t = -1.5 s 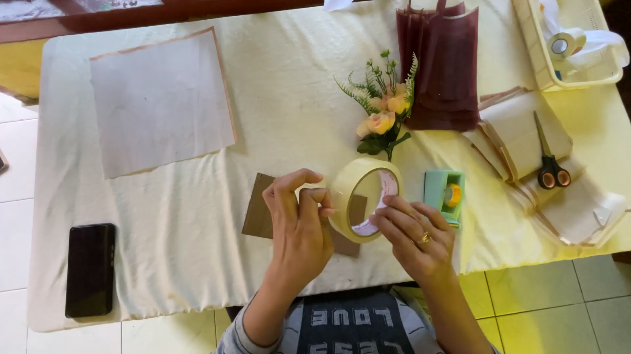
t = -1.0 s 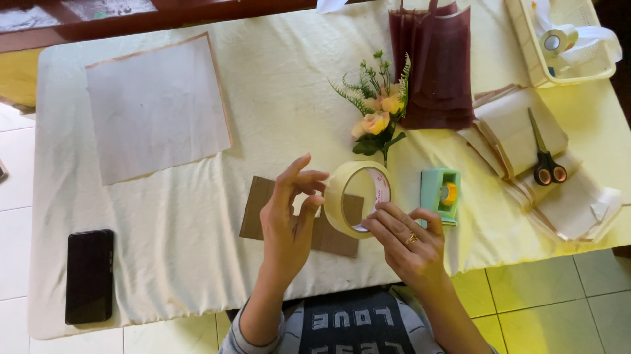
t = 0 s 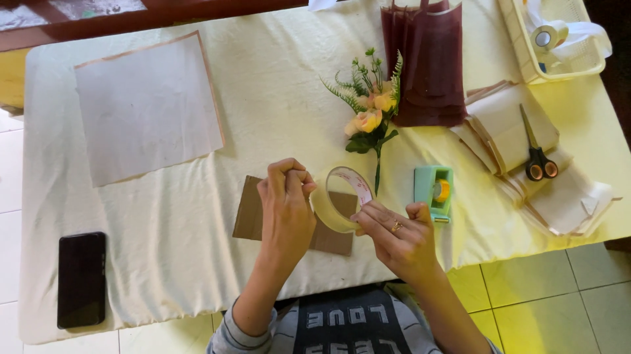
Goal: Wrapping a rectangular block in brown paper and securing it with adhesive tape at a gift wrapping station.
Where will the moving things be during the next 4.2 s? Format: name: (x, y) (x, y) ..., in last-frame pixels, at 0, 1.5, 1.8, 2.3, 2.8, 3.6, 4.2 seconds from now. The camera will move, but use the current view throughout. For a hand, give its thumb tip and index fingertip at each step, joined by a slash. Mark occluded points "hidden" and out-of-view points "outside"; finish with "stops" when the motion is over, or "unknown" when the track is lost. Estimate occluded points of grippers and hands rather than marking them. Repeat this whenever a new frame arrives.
large roll of clear tape: (342, 199) (351, 191) (353, 190) (361, 187) (356, 193) (340, 192) (379, 186)
left hand: (308, 179)/(308, 189) (313, 182)/(319, 183) (314, 187)/(322, 184) (324, 178)/(321, 184) (333, 179)/(325, 178) (315, 189)/(337, 203) (237, 191)/(205, 185)
right hand: (367, 220)/(353, 216) (370, 211)/(357, 207) (370, 211)/(358, 207) (377, 211)/(370, 206) (362, 224)/(365, 217) (346, 209)/(347, 200) (395, 189)/(394, 179)

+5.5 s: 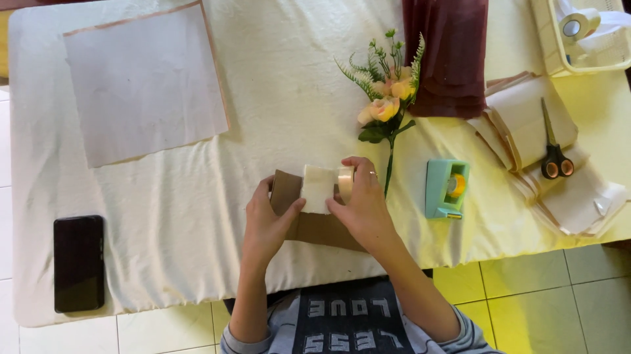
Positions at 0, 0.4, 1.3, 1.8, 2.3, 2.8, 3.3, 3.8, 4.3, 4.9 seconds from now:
large roll of clear tape: (345, 183) (350, 187) (359, 183) (409, 193) (416, 196) (399, 201) (388, 205) (374, 180) (362, 196) (369, 206)
brown cardboard sheet: (314, 221) (320, 225) (331, 224) (371, 186) (333, 206) (327, 189) (313, 190) (350, 317) (350, 274) (354, 258)
white foam block: (318, 189) (326, 193) (334, 190) (338, 197) (350, 186) (342, 165) (327, 168) (364, 297) (375, 267) (380, 261)
left hand: (306, 198)/(275, 178) (309, 203)/(295, 183) (327, 200)/(305, 179) (341, 223)/(319, 178) (343, 211)/(314, 171) (341, 195)/(308, 154) (329, 199)/(295, 159) (333, 297)/(358, 218) (342, 275)/(361, 227) (354, 284)/(364, 232)
right hand: (331, 200)/(346, 165) (330, 199)/(351, 168) (334, 204)/(362, 161) (359, 218)/(404, 199) (368, 227)/(422, 202) (401, 210)/(399, 189) (385, 202)/(383, 196) (388, 181)/(387, 181) (362, 200)/(366, 191) (385, 180)/(386, 198)

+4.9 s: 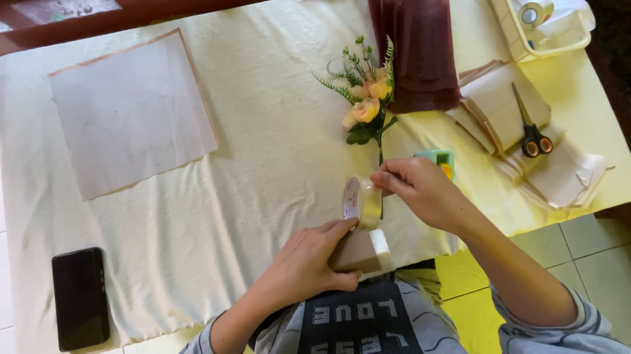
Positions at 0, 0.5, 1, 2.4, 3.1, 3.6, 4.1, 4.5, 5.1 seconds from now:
large roll of clear tape: (362, 203) (357, 195) (363, 186) (388, 204) (369, 187) (367, 199) (389, 198) (390, 200) (408, 200)
brown cardboard sheet: (353, 253) (356, 246) (370, 238) (330, 222) (311, 198) (320, 196) (336, 195) (336, 196) (301, 216)
white foam block: (377, 251) (378, 242) (390, 229) (345, 191) (319, 168) (334, 162) (349, 162) (348, 163) (286, 188)
left hand: (356, 279)/(360, 228) (359, 268)/(354, 213) (370, 260)/(360, 204) (352, 228)/(312, 203) (328, 200)/(292, 184) (339, 190)/(314, 180) (348, 194)/(334, 180) (346, 196)/(333, 184) (282, 194)/(261, 183)
right hand: (373, 176)/(377, 193) (368, 178)/(363, 175) (368, 169)/(368, 167) (403, 201)/(403, 200) (389, 183)/(387, 186) (369, 195)/(379, 167) (363, 190)/(389, 175) (365, 188)/(392, 173) (408, 184)/(437, 165)

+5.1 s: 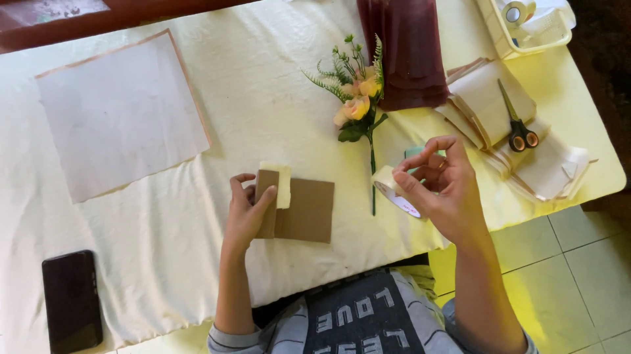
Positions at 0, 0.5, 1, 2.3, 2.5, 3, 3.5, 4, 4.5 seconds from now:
large roll of clear tape: (397, 192) (375, 198) (380, 191) (369, 179) (368, 178) (362, 179) (359, 166) (357, 173) (354, 174)
black-handled scissors: (517, 124) (517, 124) (517, 124) (517, 124) (517, 124) (517, 124) (520, 124) (524, 125) (531, 112)
left hand: (274, 190)/(253, 180) (291, 180)/(266, 165) (365, 205)/(354, 188) (342, 179)/(348, 174) (348, 175)/(351, 175) (362, 164)/(356, 173) (339, 144)/(338, 156) (341, 131)/(337, 157) (335, 134)/(338, 155)
right hand: (397, 176)/(425, 157) (366, 199)/(387, 163) (355, 199)/(372, 167) (352, 183)/(364, 159) (349, 181)/(361, 160) (346, 186)/(366, 151) (520, 140)/(533, 131) (524, 142)/(537, 140) (520, 148)/(536, 130)

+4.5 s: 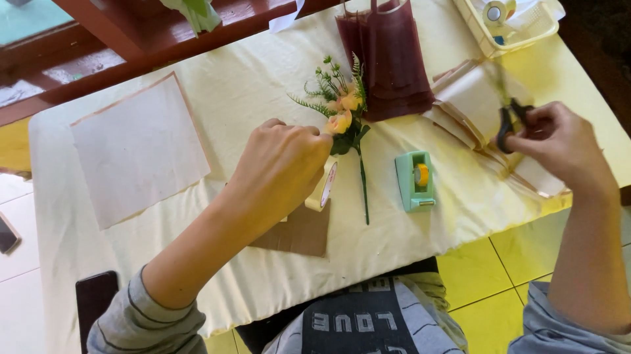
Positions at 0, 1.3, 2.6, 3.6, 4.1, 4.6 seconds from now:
large roll of clear tape: (321, 185) (320, 199) (310, 200) (323, 167) (343, 154) (575, 129)
black-handled scissors: (509, 108) (351, 176) (348, 171) (309, 162) (354, 156) (566, 78)
left hand: (300, 149)/(303, 169) (314, 168)/(324, 170) (303, 169)/(319, 161) (191, 250)/(179, 254) (186, 273)/(172, 275) (206, 268)/(192, 269)
right hand: (502, 145)/(518, 126) (378, 188)/(381, 158) (369, 180)/(372, 142) (319, 186)/(331, 149) (346, 180)/(371, 132) (554, 105)/(605, 88)

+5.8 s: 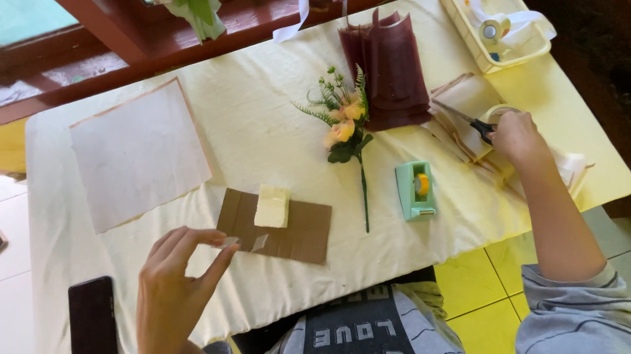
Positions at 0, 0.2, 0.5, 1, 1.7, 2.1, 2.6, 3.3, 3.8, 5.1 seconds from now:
brown cardboard sheet: (274, 227) (274, 227) (274, 227) (274, 227) (282, 240) (280, 237) (291, 246) (289, 231) (280, 232) (286, 212)
white foam block: (272, 206) (272, 206) (272, 206) (272, 206) (278, 212) (279, 213) (284, 211) (272, 214) (281, 212) (267, 193)
black-handled scissors: (476, 124) (466, 125) (458, 126) stops
strip of clear tape: (246, 243) (261, 229) (280, 217) (311, 206) (318, 189) (322, 180) (332, 187) (321, 199) (319, 201) (347, 193)
left hand: (234, 247)/(222, 247) (252, 229)/(243, 230) (284, 220)/(272, 219) (178, 201)/(151, 186) (250, 226)/(256, 222) (255, 249)/(259, 226) (272, 245)/(265, 235) (280, 236)/(244, 200) (292, 239)/(251, 210) (271, 214)/(244, 187)
right hand: (487, 134)/(502, 137) (477, 125)/(500, 124) (299, 243)/(281, 196) (313, 218)/(306, 206) (286, 214)/(312, 181) (299, 217)/(316, 179) (301, 229)/(327, 185) (296, 245)/(314, 196) (309, 229)/(314, 197) (339, 213)/(338, 189)

